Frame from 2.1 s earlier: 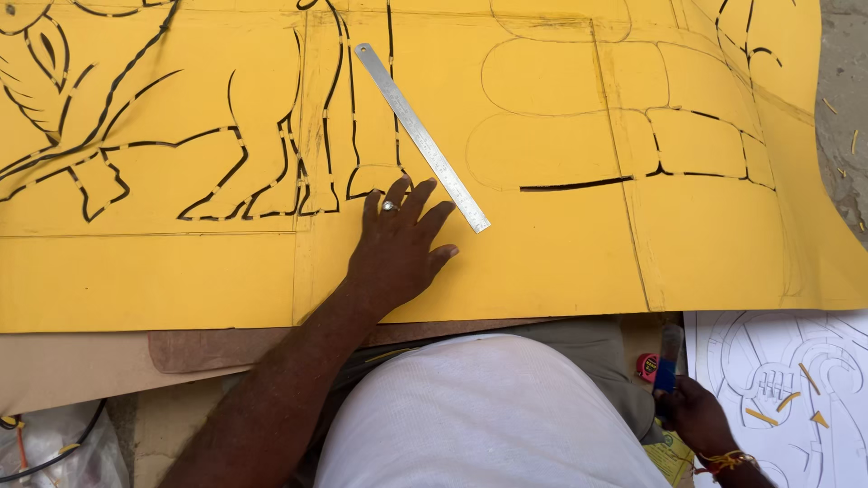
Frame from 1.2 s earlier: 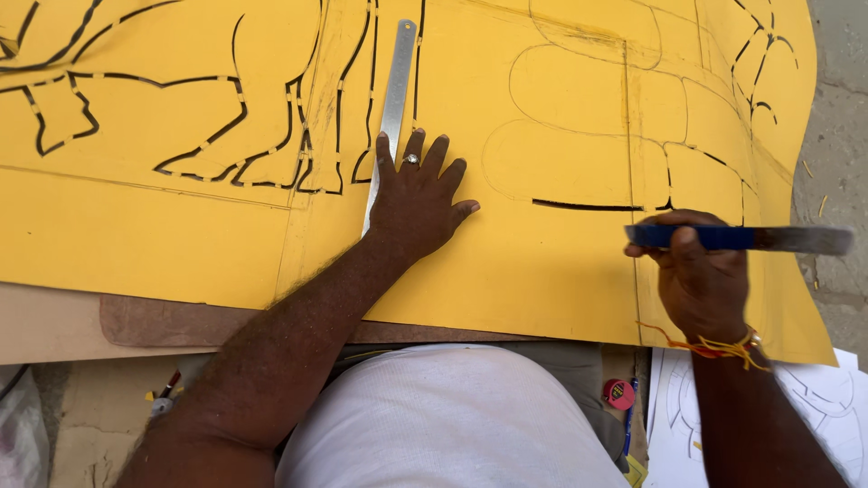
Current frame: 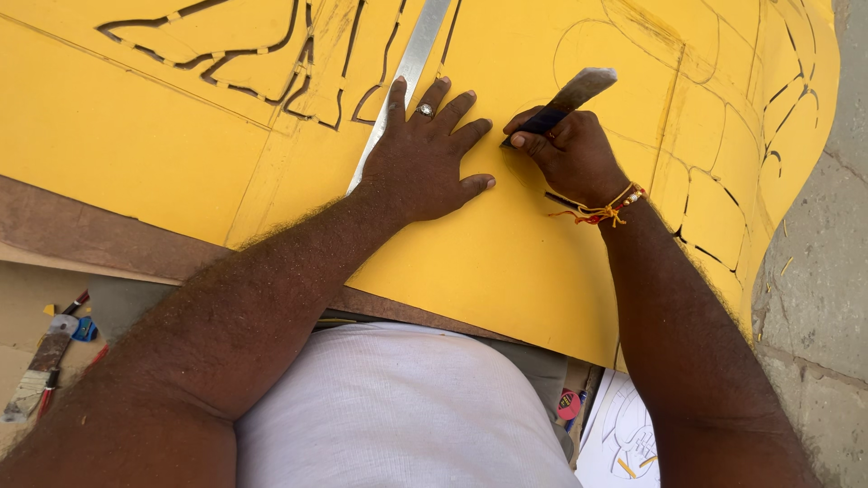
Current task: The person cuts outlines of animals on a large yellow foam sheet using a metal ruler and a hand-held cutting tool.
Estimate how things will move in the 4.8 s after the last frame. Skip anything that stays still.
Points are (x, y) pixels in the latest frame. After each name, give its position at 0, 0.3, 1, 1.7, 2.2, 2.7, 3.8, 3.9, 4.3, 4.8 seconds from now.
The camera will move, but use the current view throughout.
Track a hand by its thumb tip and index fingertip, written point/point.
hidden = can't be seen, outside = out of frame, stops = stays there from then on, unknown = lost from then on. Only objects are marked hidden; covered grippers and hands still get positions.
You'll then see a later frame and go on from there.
cutting blade with blue taped grip: (562, 106) (530, 96) (531, 91) (587, 83) (581, 80) (588, 74) (546, 64) (553, 73) (617, 114) (587, 109)
right hand: (513, 137)/(511, 134) (501, 135)/(506, 131) (505, 135)/(510, 134) (532, 107)/(528, 105) (527, 102)/(525, 102) (533, 101)/(528, 103) (516, 110)/(528, 112) (523, 119)/(537, 124) (567, 116)/(557, 122) (530, 127)/(529, 136)

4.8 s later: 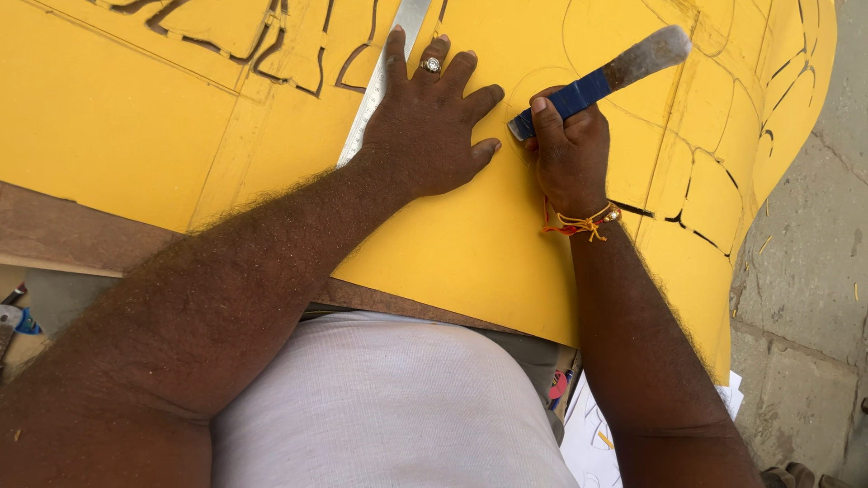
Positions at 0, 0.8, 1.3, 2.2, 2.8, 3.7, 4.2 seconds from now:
cutting blade with blue taped grip: (601, 83) (578, 57) (577, 67) (570, 81) (611, 74) (574, 56) (571, 66)
left hand: (492, 144)/(490, 81) (492, 136)/(491, 78) (487, 133)/(489, 77) (479, 129)/(481, 72) stops
right hand: (538, 97)/(535, 108) (523, 89)/(522, 108) (523, 104)/(523, 125) (525, 135)/(537, 139) (551, 97)/(541, 107) (515, 86)/(512, 104) (513, 106)/(515, 133)

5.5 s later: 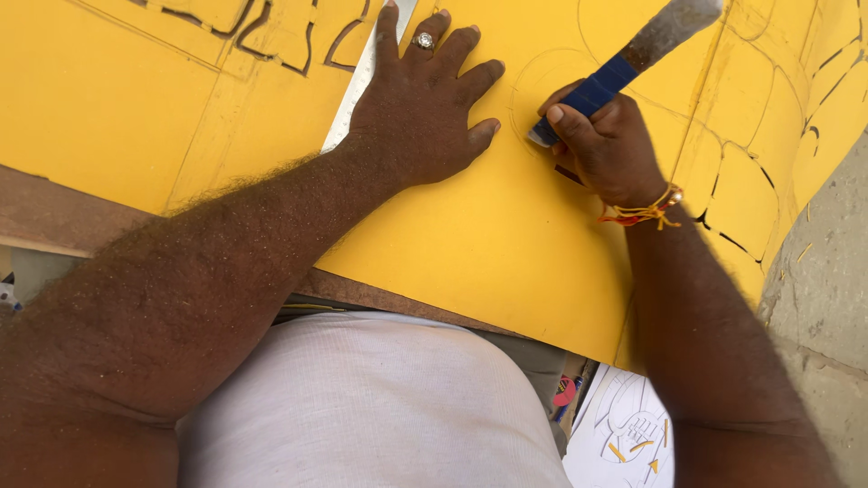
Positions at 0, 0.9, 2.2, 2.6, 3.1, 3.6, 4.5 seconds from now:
cutting blade with blue taped grip: (621, 70) (576, 45) (603, 66) (600, 66) (573, 62) (561, 78) (540, 93)
left hand: (489, 123)/(489, 58) (487, 131)/(487, 66) (484, 137)/(482, 72) (486, 137)/(484, 70) (485, 139)/(484, 72) (480, 144)/(480, 79) (484, 172)/(492, 149)
right hand: (552, 109)/(550, 127) (521, 86)/(524, 116) (535, 90)/(529, 104) (533, 88)/(527, 105) (523, 112)/(528, 133) (520, 129)/(529, 146) (524, 145)/(517, 161)

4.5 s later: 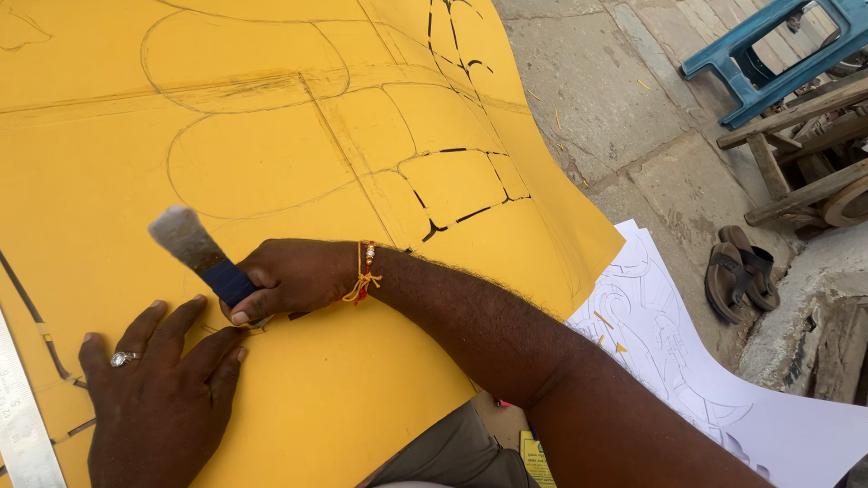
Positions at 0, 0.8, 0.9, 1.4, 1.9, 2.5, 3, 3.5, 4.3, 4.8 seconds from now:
cutting blade with blue taped grip: (212, 266) (293, 210) (293, 210) (288, 230) (268, 255) (251, 271) (284, 257) (289, 224) (289, 251) (279, 255)
curved yellow foam strip: hidden (259, 317) (234, 310) (171, 295) (49, 354) stops
left hand: (236, 354)/(227, 327) (233, 325)/(226, 328) (203, 318)/(198, 326) (149, 324)/(134, 314) (213, 347)/(181, 312) (231, 359)/(207, 337) (237, 362)/(215, 346) (243, 347)/(233, 343) (208, 341)/(138, 307) (211, 341)/(142, 306)
right hand: (236, 322)/(256, 318) (264, 270)/(267, 277) (264, 267)/(268, 277) (254, 290)/(262, 292) (244, 318)/(262, 321) (244, 328)/(255, 316) (264, 318)/(272, 312) (268, 277)/(267, 281) (252, 299)/(257, 301) (240, 302)/(250, 304)

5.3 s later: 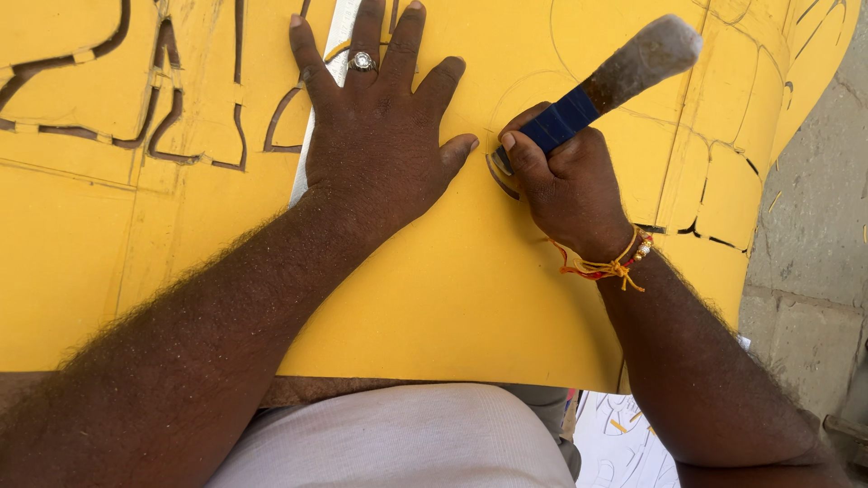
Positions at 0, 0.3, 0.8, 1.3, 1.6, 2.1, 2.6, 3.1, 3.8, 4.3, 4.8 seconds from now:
cutting blade with blue taped grip: (589, 100) (588, 108) (591, 116) (596, 130) (597, 135) (600, 125) (610, 115) (612, 117) (632, 114) (631, 120) (634, 121)
thin yellow foam sliver: hidden hidden hidden hidden hidden hidden (500, 170) (498, 157) (484, 149) (475, 143) (425, 83)
left hand: (465, 139)/(444, 58) (465, 141)/(444, 58) (465, 140)/(440, 63) (462, 139)/(440, 63) (466, 139)/(441, 61) (460, 140)/(441, 58) (462, 142)/(441, 58) (463, 139)/(452, 63) (455, 134)/(448, 121) (461, 140)/(456, 123) (417, 103)/(414, 98)
right hand: (511, 134)/(508, 153) (510, 143)/(511, 151) (508, 149)/(510, 160) (513, 166)/(512, 169) (517, 172)/(516, 172) (516, 184)/(520, 181) (519, 135)/(514, 140) (512, 146)/(509, 156) (554, 109)/(542, 101) (557, 116)/(540, 109) (562, 118)/(546, 109)

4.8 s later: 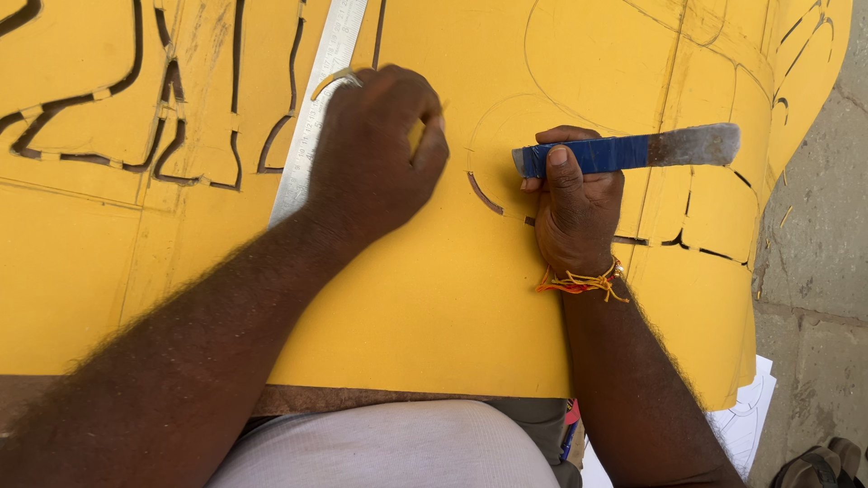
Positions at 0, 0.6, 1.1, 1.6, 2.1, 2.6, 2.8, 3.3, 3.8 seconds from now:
cutting blade with blue taped grip: (627, 152) (593, 112) (577, 110) (583, 108) (571, 112) (564, 118) (587, 101) (605, 92) (633, 161)
left hand: (429, 131)/(426, 127) (461, 187)/(459, 135) (465, 182)/(460, 134) (467, 186)/(467, 132) (467, 187)/(468, 136) (466, 189)/(465, 135) (466, 190)/(465, 138) (464, 187)/(462, 148) (453, 217)/(462, 177)
right hand: (560, 147)/(547, 139) (517, 141)/(509, 150) (495, 161)/(497, 157) (501, 161)/(502, 154) (496, 170)/(501, 160) (498, 179)/(500, 163) (504, 175)/(504, 162) (510, 153)/(510, 153) (557, 158)/(552, 148)

